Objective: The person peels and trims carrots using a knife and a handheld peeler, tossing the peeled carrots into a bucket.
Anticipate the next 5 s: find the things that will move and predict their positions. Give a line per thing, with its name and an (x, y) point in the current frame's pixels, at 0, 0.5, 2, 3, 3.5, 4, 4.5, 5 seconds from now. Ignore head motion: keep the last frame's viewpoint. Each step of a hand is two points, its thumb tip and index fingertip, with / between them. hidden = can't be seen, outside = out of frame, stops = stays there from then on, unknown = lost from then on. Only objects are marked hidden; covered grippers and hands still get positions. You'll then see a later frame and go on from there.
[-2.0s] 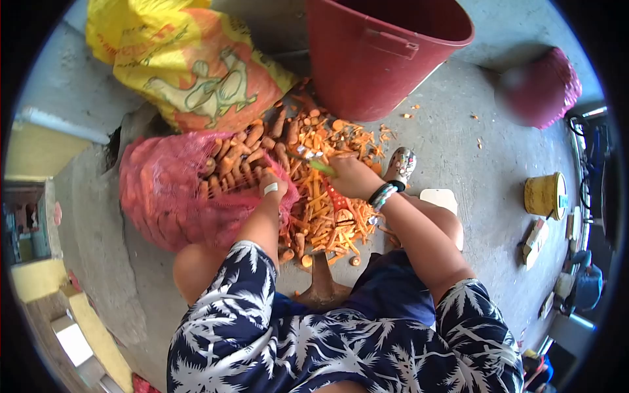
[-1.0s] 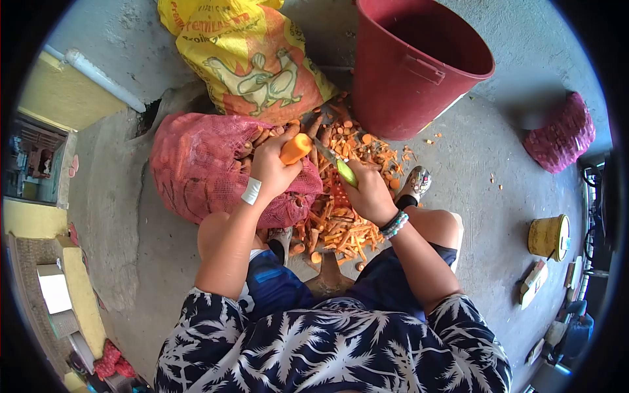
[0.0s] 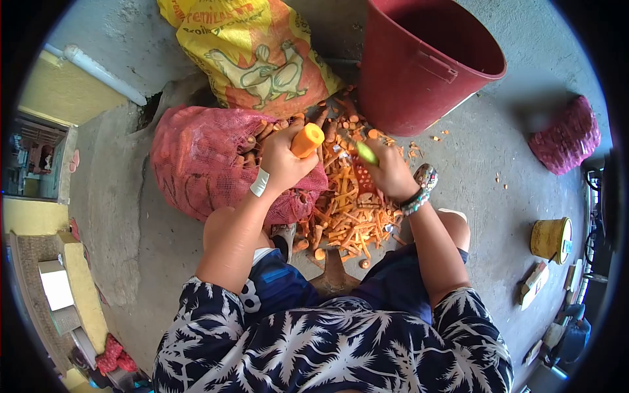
green-handled knife: (358, 147) (346, 156) (344, 161) (357, 154) (360, 151) (359, 144) (361, 145) (356, 148)
orange plastic peeler-grater: (364, 180) (360, 192) (369, 201) (372, 179) (366, 170) (366, 171) (370, 187) (370, 197)
short carrot: (306, 141) (317, 147) (295, 130) hidden hidden hidden hidden hidden
large split carrot: hidden hidden hidden hidden hidden (293, 110) (308, 134) (332, 176)
left hand: (316, 149)/(312, 139) (320, 157)/(313, 150) (281, 113)/(290, 112) (277, 139)/(270, 129) (300, 131)/(291, 127) (281, 102)/(281, 102) (315, 161)/(303, 137) (332, 197)/(327, 172)
right hand: (368, 160)/(369, 154) (362, 168)/(360, 162) (361, 175)/(366, 171) (370, 162)/(373, 154) (366, 160)/(373, 157) (370, 159)/(373, 154) (364, 161)/(368, 161) (363, 178)/(368, 175)

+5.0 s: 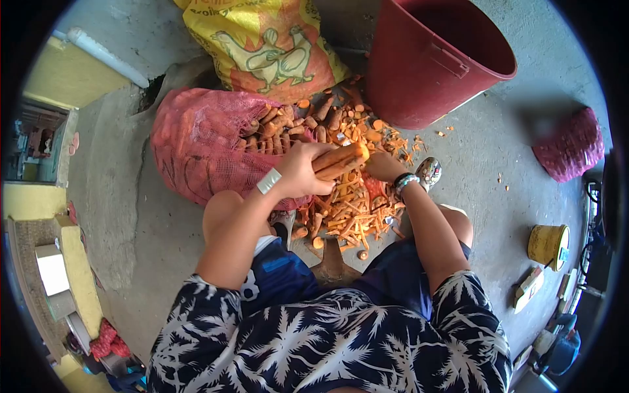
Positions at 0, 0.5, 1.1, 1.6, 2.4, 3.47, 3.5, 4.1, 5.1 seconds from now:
green-handled knife: (364, 135) (358, 138) (379, 120) (367, 126) (368, 127) (357, 153) (357, 151) (407, 110) (447, 95)
orange plastic peeler-grater: (374, 187) (333, 176) (363, 156) (368, 171) (372, 174) (378, 187) (375, 185) (384, 129) (400, 98)
large split carrot: (339, 161) (300, 108) (352, 107) (332, 108) (331, 114) (340, 105) (337, 109) (321, 88) (341, 112)
left hand: (337, 183)/(333, 158) (298, 88)/(291, 93) (341, 130)/(341, 122) (333, 133)/(324, 119) (324, 135)/(316, 120) (353, 127)/(345, 93) (351, 124)/(346, 91) (335, 99)/(330, 88) (335, 95)/(348, 106)
right hand: (367, 167)/(372, 165) (342, 151)/(340, 156) (365, 130)/(367, 136) (363, 140)/(369, 142) (365, 141)/(372, 145) (372, 162)/(378, 163) (371, 160)/(377, 160) (391, 125)/(400, 127) (414, 96)/(415, 98)

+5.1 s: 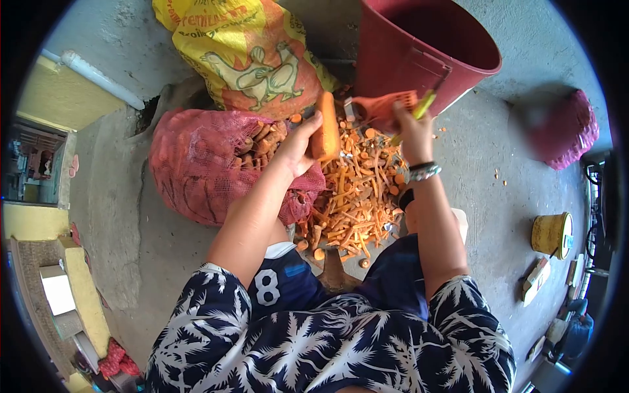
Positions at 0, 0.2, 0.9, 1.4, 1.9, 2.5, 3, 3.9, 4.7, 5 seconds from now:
green-handled knife: (429, 98) (398, 100) (398, 102) (401, 104) (411, 101) (404, 105) (422, 94) (435, 101) (409, 107) (438, 100)
orange plastic peeler-grater: (383, 106) (355, 126) (356, 125) (357, 124) (363, 119) (358, 124) (377, 107) (383, 107) (357, 126) (399, 102)
large split carrot: (326, 126) (320, 121) (326, 126) (322, 126) (322, 128) (324, 126) (323, 131) (321, 135) (323, 131) (334, 147)
left hand: (319, 110)/(333, 119) (307, 107)/(322, 110) (312, 116)/(328, 119) (310, 114)/(328, 118) (310, 112)/(326, 117) (307, 115)/(328, 119) (310, 117)/(326, 117) (311, 120)/(328, 124) (311, 117)/(331, 119) (324, 130)/(339, 137)
right hand: (396, 103)/(398, 104) (366, 122)/(369, 120) (358, 123)/(370, 117) (360, 121)/(372, 114) (366, 115)/(379, 109) (362, 119)/(375, 112) (376, 106)/(388, 100) (391, 102)/(399, 100) (361, 123)/(370, 113) (406, 92)/(412, 92)

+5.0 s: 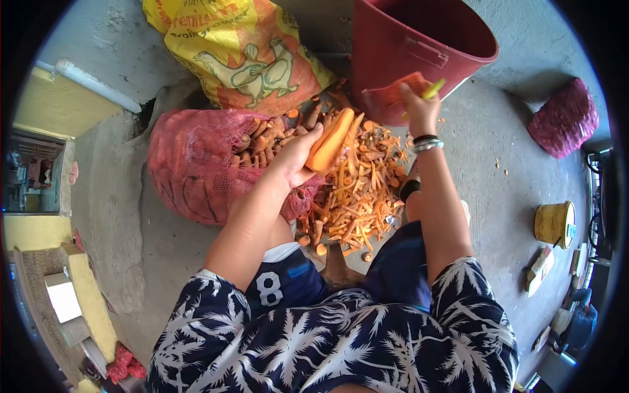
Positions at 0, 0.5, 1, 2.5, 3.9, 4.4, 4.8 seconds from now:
green-handled knife: (434, 88) (404, 103) (425, 86) (402, 92) (369, 108) (357, 131) (408, 93)
orange plastic peeler-grater: (395, 92) (353, 120) (371, 98) (353, 116) (374, 132) (367, 159) (359, 114)
large split carrot: (330, 140) (320, 123) (318, 133) (329, 134) (308, 123) (318, 112) (332, 123)
left hand: (319, 123)/(334, 130) (309, 117)/(325, 117) (306, 115)/(325, 118) (320, 119)/(335, 121) (330, 136)/(318, 118) (338, 142)/(324, 102) (318, 113)/(332, 110)
right hand: (402, 82)/(408, 81) (356, 114)/(368, 106) (376, 92)/(385, 88) (355, 111)/(363, 101) (374, 133)/(374, 116) (366, 150)/(365, 140) (362, 111)/(370, 103)

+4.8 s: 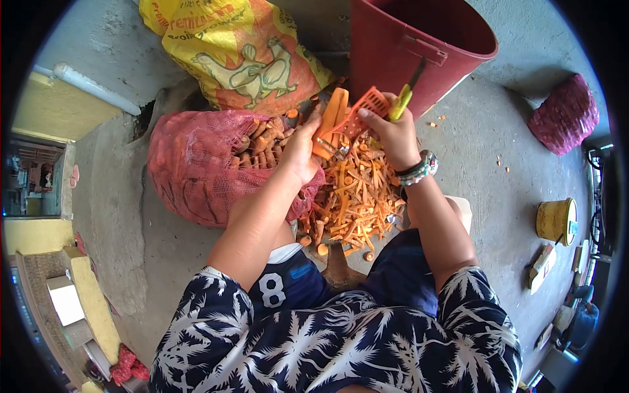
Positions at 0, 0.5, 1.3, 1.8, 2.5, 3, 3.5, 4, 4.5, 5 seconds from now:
green-handled knife: (407, 91) (438, 87) (445, 85) (384, 85) (420, 88) (458, 104) (441, 93) (397, 94) (357, 150) (346, 148)
orange plastic peeler-grater: (358, 114) (410, 86) (410, 81) (344, 113) (378, 95) (423, 105) (412, 101) (380, 113) (355, 181) (353, 174)
large split carrot: (330, 123) (333, 138) (330, 134) (328, 138) (331, 145) (334, 62) hidden hidden hidden hidden
tapered carrot: hidden hidden hidden hidden hidden hidden hidden (272, 113) (319, 143) (322, 157)
left hand: (316, 113)/(330, 109) (317, 128)/(329, 129) (313, 127)/(325, 129) (315, 122)/(330, 123) (335, 143)/(338, 138) (339, 50)/(340, 55) (272, 134)/(264, 121) (273, 108)/(269, 98) (321, 161)/(322, 150) (317, 171)/(322, 159)
right hand: (360, 111)/(368, 102) (413, 78)/(423, 75) (410, 77)/(422, 76) (347, 109)/(356, 92) (384, 91)/(395, 85) (430, 99)/(437, 102) (412, 100)/(420, 98) (379, 114)/(383, 98) (358, 188)/(358, 166) (353, 177)/(358, 162)

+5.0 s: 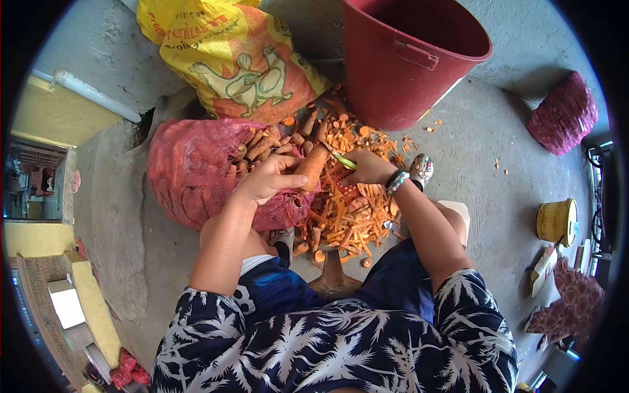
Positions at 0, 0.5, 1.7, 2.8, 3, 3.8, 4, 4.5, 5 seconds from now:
green-handled knife: (337, 156) (349, 142) (335, 148) (346, 164) (349, 173) (405, 94) (421, 93) (402, 102) (405, 85)
orange plastic peeler-grater: (344, 183) (354, 174) (337, 174) (377, 191) (379, 195) (364, 118) (374, 105) (347, 113) (368, 96)
tapered carrot: (312, 167) (296, 136) (305, 135) (306, 145) (295, 133) (321, 135) (308, 133) (309, 118) (334, 141)
left hand: (306, 180)/(312, 168) (299, 152)/(300, 127) (317, 149)/(308, 139) (322, 163)/(317, 150) (310, 142)/(307, 126) (301, 121)/(312, 119) (296, 119)/(311, 117) (295, 110)/(318, 110) (323, 120)/(339, 130)
right hand: (344, 185)/(349, 171) (351, 173)/(352, 162) (337, 177)/(336, 162) (365, 178)/(369, 173) (373, 182)/(374, 179) (367, 113)/(367, 102) (384, 97)/(383, 92) (357, 111)/(362, 107) (377, 88)/(385, 83)

